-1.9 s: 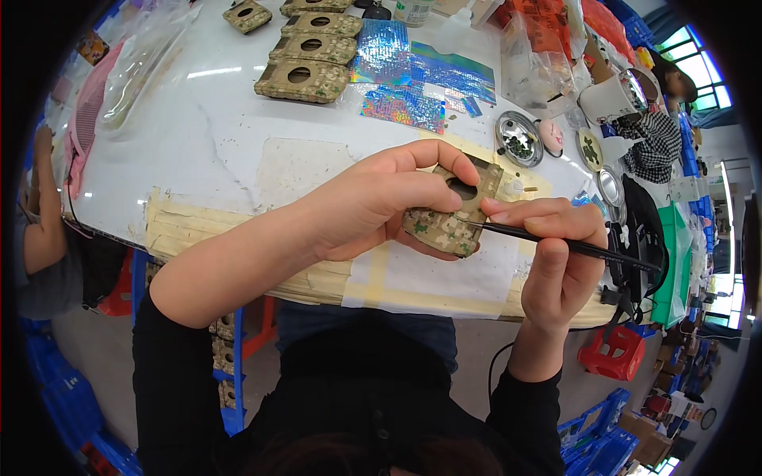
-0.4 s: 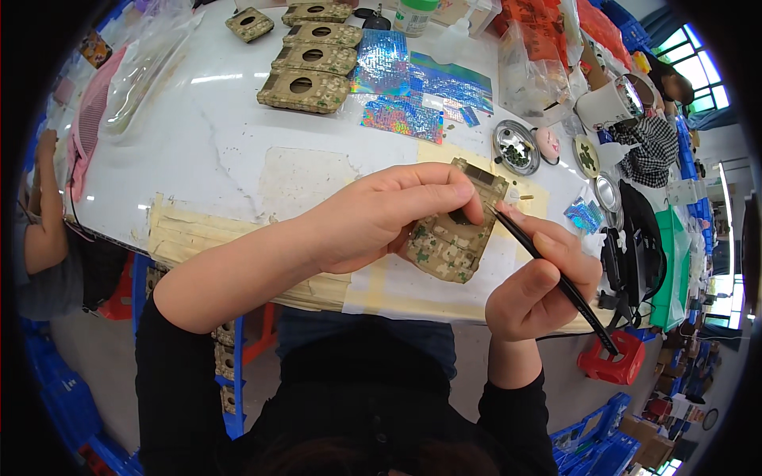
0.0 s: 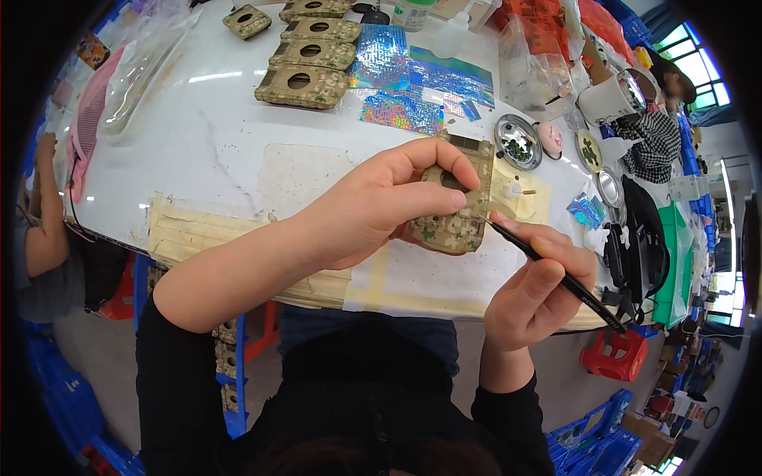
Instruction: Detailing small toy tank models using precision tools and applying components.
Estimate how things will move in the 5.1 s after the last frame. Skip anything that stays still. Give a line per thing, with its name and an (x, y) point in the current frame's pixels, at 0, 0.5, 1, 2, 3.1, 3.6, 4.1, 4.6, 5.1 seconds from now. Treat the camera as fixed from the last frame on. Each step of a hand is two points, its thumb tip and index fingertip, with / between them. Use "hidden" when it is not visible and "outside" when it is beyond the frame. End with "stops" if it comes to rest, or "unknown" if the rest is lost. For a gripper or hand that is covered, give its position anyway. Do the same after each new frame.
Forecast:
camouflage toy tank hull: (454, 196) (452, 196) (452, 196) (456, 193) (462, 215) (462, 215) (463, 213) (463, 212) (456, 211)
black tweezers: (555, 273) (554, 263) (550, 266) (575, 239) (581, 205) (579, 202) (577, 199) (575, 197) (591, 224)
left hand: (461, 198)/(468, 185) (457, 202)/(464, 185) (461, 206)/(466, 184) (465, 210)/(468, 187) (471, 224)/(466, 224) (471, 224)/(466, 223) (471, 222)/(467, 222) (471, 222)/(467, 222) (470, 207)/(473, 204)
right hand: (555, 270)/(541, 242) (547, 256)/(532, 235) (532, 258)/(530, 237) (572, 232)/(552, 220) (569, 196)/(540, 200) unknown

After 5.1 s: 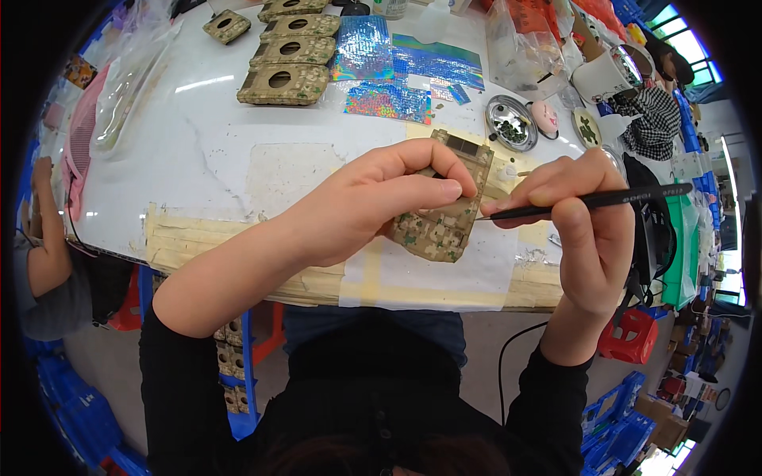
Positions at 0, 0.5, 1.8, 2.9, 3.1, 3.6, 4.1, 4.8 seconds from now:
black tweezers: (588, 202) (569, 208) (561, 213) (561, 211) (560, 212) (576, 216) (564, 242) (561, 248)
left hand: (457, 192)/(462, 189) (444, 206)/(462, 185) (444, 220)/(464, 188) (447, 217)/(465, 190) (444, 219)/(464, 190) (444, 213)/(464, 184) (441, 208)/(461, 181) (438, 209)/(460, 186)
right hand: (564, 195)/(540, 191) (513, 228)/(505, 202) (500, 228)/(497, 203) (500, 232)/(499, 204) (501, 231)/(500, 203) (560, 225)/(539, 191) (511, 242)/(514, 218) (492, 246)/(500, 218)

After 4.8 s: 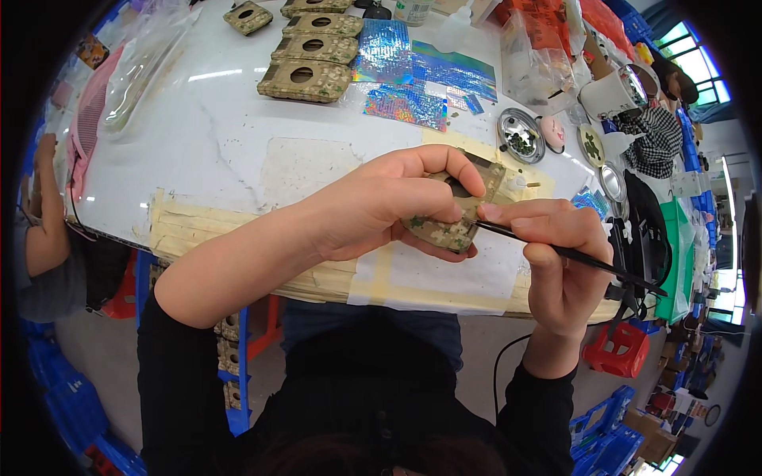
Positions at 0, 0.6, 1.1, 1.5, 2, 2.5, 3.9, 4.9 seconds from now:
camouflage toy tank hull: (456, 202) (454, 204) (456, 205) (456, 204) (455, 204) (449, 147) (463, 158) (466, 158)
black tweezers: (569, 255) (568, 251) (568, 253) (569, 250) (569, 253) (591, 238) (559, 234) hidden
thin needle applicator with yellow handle: (532, 184) (532, 184) (532, 184) (532, 184) (532, 184) (532, 184) (526, 200) hidden
left hand: (455, 213)/(476, 193) (457, 207)/(473, 193) (457, 209)/(476, 193) (458, 211)/(476, 194) (458, 209)/(476, 193) (443, 149)/(445, 92) (461, 176)/(450, 94) (463, 179)/(462, 93)
right hand: (506, 250)/(514, 225) (509, 247)/(516, 226) (507, 247)/(515, 227) (519, 248)/(524, 225) (515, 250)/(521, 226) (578, 198)/(575, 195) (544, 200)/(533, 190) unknown

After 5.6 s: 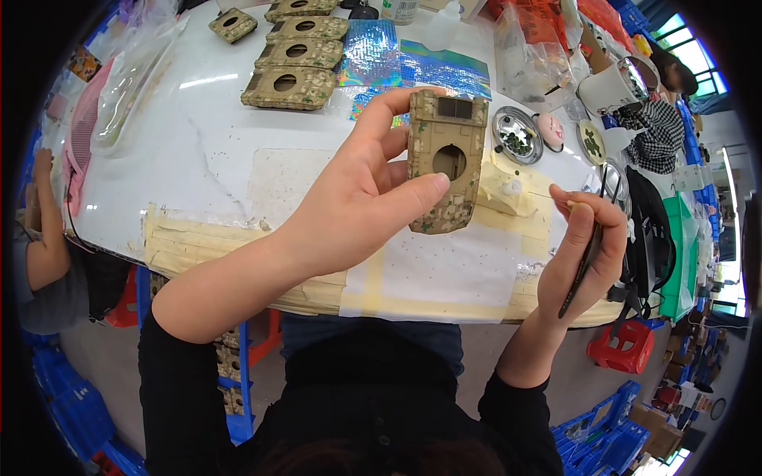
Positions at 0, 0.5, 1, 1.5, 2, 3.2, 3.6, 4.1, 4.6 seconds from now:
camouflage toy tank hull: (446, 163) (435, 174) (180, 130) (171, 132) stops
camouflage toy tank hull: (232, 25) (232, 25) (232, 25) (232, 25) (229, 34) (235, 177) stops
black tweezers: (588, 248) (546, 225) (575, 241) (584, 256) (591, 269) (606, 311) (616, 311) stops
holographic sticker sheet: (363, 104) (363, 104) (363, 104) (363, 104) (363, 104) (363, 104) (363, 104) (363, 104) (421, 106)
thin needle applicator with yellow handle: (568, 205) (522, 176) hidden hidden hidden (494, 157) stops
left hand: (445, 179)/(433, 98) (439, 162)/(422, 123) (176, 119)/(174, 109) (184, 62)/(177, 46) (243, 19)/(202, 7) (332, 134)/(342, 104) (315, 110)/(349, 68) (357, 102)/(374, 77) (364, 129)/(365, 125)
right hand: (578, 201)/(575, 201) (530, 193)/(540, 182) (564, 203)/(565, 191) (578, 219)/(572, 202) (589, 241)/(581, 218) (640, 299)/(627, 260) (644, 303)/(630, 265) (643, 298)/(626, 263) (640, 292)/(622, 259)

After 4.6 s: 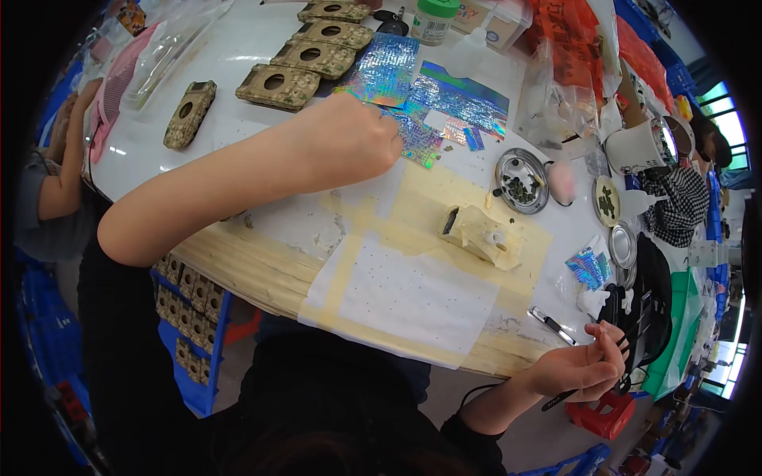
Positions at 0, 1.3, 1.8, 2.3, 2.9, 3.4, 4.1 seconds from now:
black tweezers: (580, 382) (582, 369) (583, 368) (581, 370) (581, 368) (536, 349) (463, 357)
holographic sticker sheet: (411, 136) (436, 176) (438, 180) (438, 189) (439, 201) (416, 276) (371, 293)
left hand: (365, 147)/(365, 143) (340, 170)/(372, 162) (340, 180)/(373, 168) (337, 183)/(366, 176) (342, 193)/(370, 189) (315, 259)/(339, 268) (319, 322)/(318, 235)
right hand: (613, 374)/(604, 334) (611, 354)/(600, 324) (610, 353)/(599, 323) (609, 351)/(599, 322) (608, 357)/(600, 317) (489, 311)/(524, 314) (424, 313)/(451, 324)

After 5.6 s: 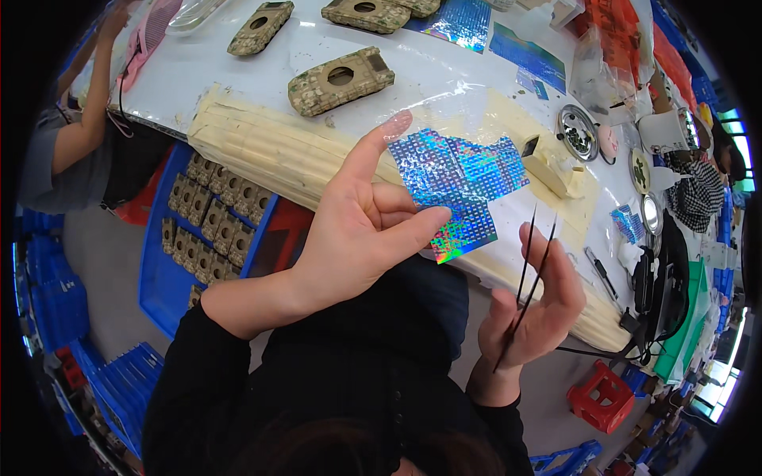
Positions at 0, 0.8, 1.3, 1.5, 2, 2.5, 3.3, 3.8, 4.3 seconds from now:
black tweezers: (526, 293) (491, 309) (491, 308) (492, 308) (490, 307) (490, 307) (489, 307) (515, 316) (518, 322)
holographic sticker sheet: (456, 181) (463, 180) (462, 182) (463, 181) (458, 178) (459, 179) (458, 179) (447, 171) (426, 152)
left hand: (440, 216)/(401, 126) (450, 221)/(409, 130) (451, 224)/(410, 130) (452, 223)/(410, 128) (449, 226)/(404, 123) (449, 225)/(406, 126) (448, 227)/(404, 123) (437, 214)/(389, 120) (404, 190)/(383, 114)
right hand: (484, 290)/(555, 247) (460, 265)/(481, 247) (461, 264)/(479, 246) (461, 264)/(480, 246) (459, 263)/(478, 245) (458, 264)/(477, 246) (458, 262)/(477, 246) (491, 279)/(509, 266) (515, 286)/(523, 275)

